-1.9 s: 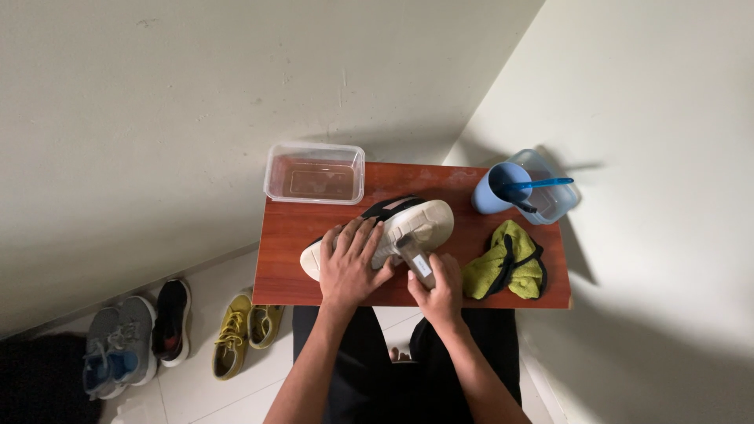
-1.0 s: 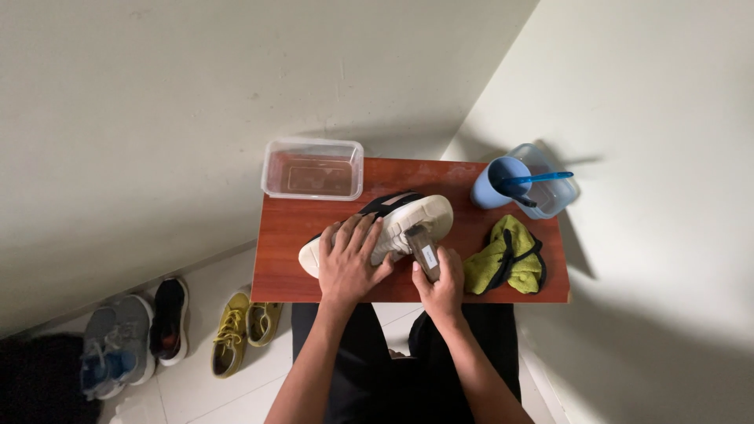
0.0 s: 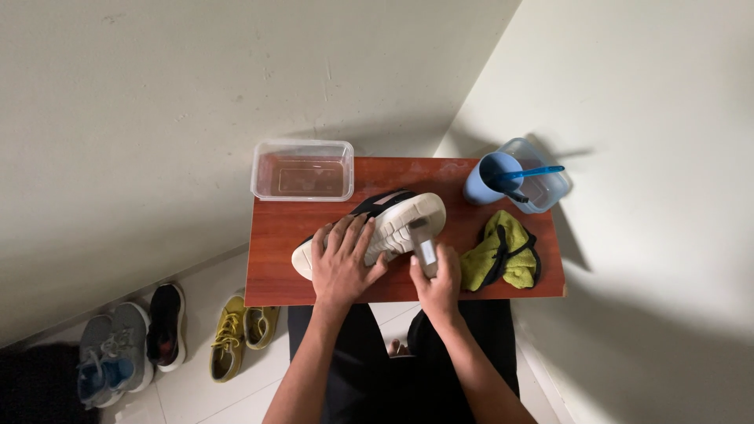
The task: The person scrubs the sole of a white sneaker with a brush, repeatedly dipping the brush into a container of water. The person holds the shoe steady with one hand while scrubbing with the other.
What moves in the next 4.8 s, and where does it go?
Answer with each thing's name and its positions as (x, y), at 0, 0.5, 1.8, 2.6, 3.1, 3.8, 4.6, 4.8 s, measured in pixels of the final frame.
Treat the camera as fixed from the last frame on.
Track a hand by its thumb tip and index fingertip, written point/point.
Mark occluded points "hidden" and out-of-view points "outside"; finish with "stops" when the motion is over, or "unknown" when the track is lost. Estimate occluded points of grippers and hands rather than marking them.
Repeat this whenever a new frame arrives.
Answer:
brown scrub brush with white label: (425, 247) (430, 246) (432, 235) (425, 250) (420, 254) (427, 250) (425, 249) (406, 261)
right hand: (413, 257)/(429, 246) (419, 253)/(433, 243) (420, 244)/(435, 234) (415, 257)/(426, 256) (409, 264)/(422, 253) (417, 258)/(435, 245) (416, 257)/(433, 249) (398, 268)/(413, 254)

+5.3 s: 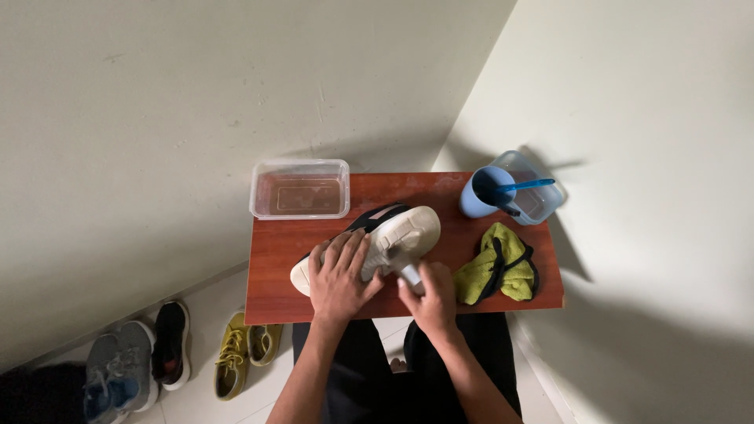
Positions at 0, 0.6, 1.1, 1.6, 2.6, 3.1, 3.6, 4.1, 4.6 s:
brown scrub brush with white label: (408, 271) (417, 265) (403, 273) (405, 274) (408, 273) (407, 273) (417, 267) (428, 260) (427, 260)
right hand: (398, 279)/(413, 270) (406, 274)/(421, 265) (396, 282)/(409, 266) (397, 283)/(409, 267) (398, 283)/(412, 272) (398, 283)/(414, 270) (407, 277)/(422, 269) (417, 270)/(434, 257) (418, 270)/(432, 261)

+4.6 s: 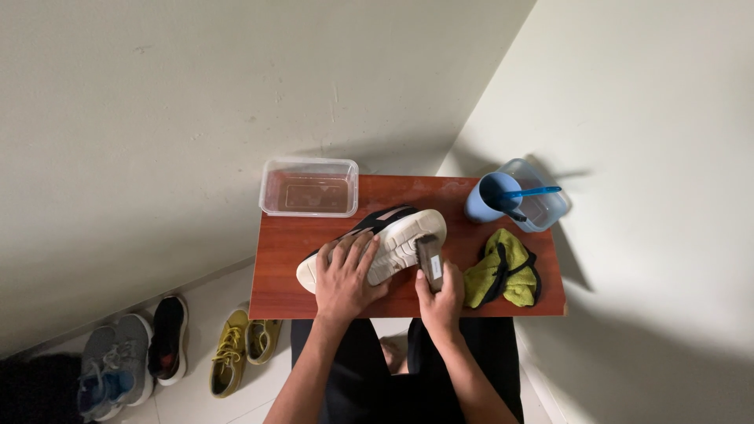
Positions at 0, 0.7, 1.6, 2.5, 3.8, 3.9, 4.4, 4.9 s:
brown scrub brush with white label: (431, 263) (420, 268) (427, 265) (417, 269) (416, 271) (417, 271) (429, 262) (432, 262)
right hand: (421, 273)/(436, 264) (411, 277)/(425, 276) (417, 274)/(430, 268) (410, 278)/(423, 273) (406, 282)/(422, 277) (407, 280)/(422, 281) (421, 272)/(433, 265) (422, 270)/(437, 260)

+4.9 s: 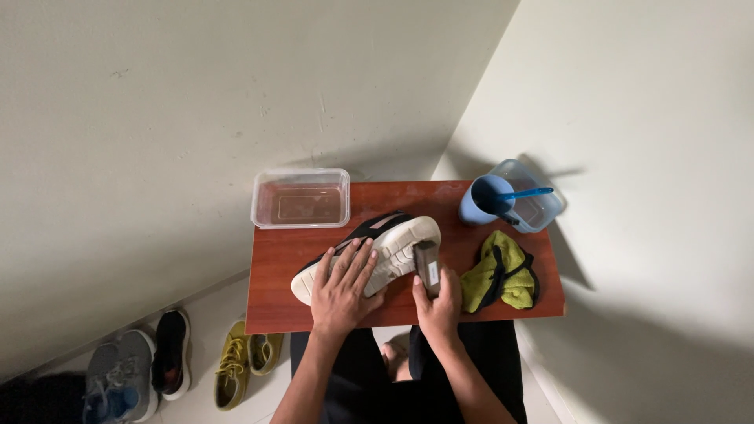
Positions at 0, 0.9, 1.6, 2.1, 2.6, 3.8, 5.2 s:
brown scrub brush with white label: (428, 269) (426, 270) (417, 279) (413, 279) (414, 280) (422, 272) (427, 274)
right hand: (418, 277)/(432, 266) (416, 279)/(430, 267) (410, 288)/(422, 279) (405, 286)/(418, 278) (405, 288)/(421, 276) (413, 282)/(429, 270) (420, 283)/(432, 269)

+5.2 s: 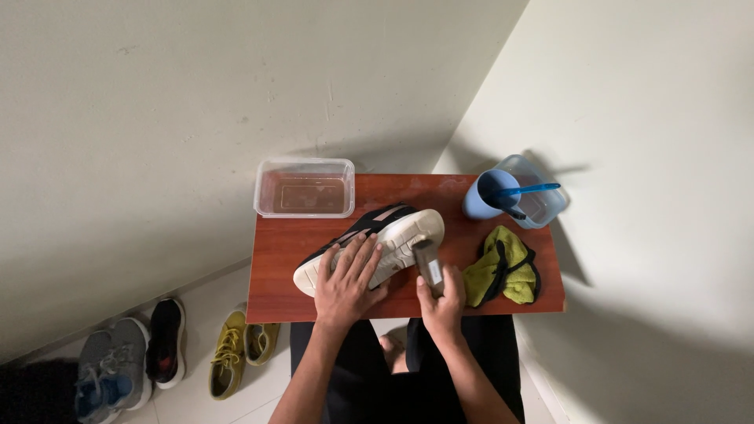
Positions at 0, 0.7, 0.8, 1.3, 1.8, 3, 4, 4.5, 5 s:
brown scrub brush with white label: (430, 267) (419, 269) (415, 273) (409, 273) (417, 266) (420, 248) (422, 250) (432, 248) (437, 250)
right hand: (423, 277)/(435, 263) (412, 278)/(427, 266) (408, 280)/(420, 267) (400, 283)/(416, 269) (410, 276)/(424, 256) (411, 262)/(430, 246) (416, 266)/(428, 246) (424, 262)/(437, 248) (426, 259)/(439, 256)

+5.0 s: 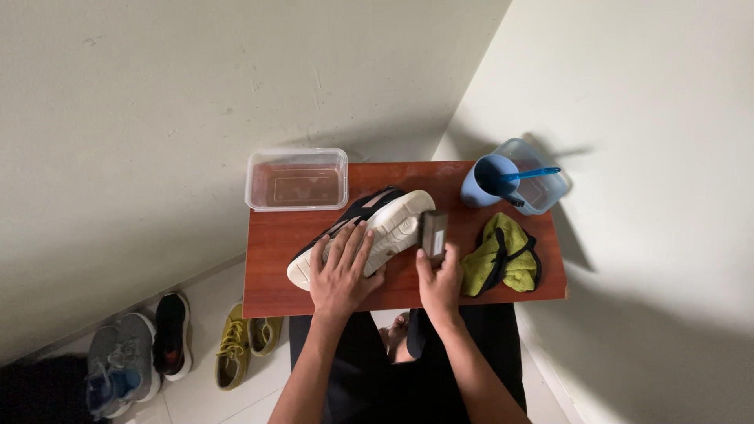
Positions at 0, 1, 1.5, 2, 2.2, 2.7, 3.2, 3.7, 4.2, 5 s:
brown scrub brush with white label: (434, 239) (417, 237) (405, 233) (410, 235) (430, 229) (430, 232) (414, 242) (414, 242) (429, 238) (427, 244)
left hand: (380, 260)/(372, 230) (379, 259)/(372, 231) (374, 259)/(369, 226) (372, 274)/(371, 233) (370, 274)/(369, 233) (373, 273)/(371, 235) (371, 274)/(370, 235) (384, 268)/(374, 235) (380, 263)/(377, 236) (379, 264)/(376, 240)
right hand: (422, 250)/(435, 245) (380, 262)/(428, 208) (382, 258)/(412, 209) (386, 259)/(414, 208) (401, 246)/(441, 205) (397, 248)/(436, 213) (388, 263)/(411, 225) (389, 265)/(412, 227) (398, 256)/(431, 226) (401, 267)/(427, 229)

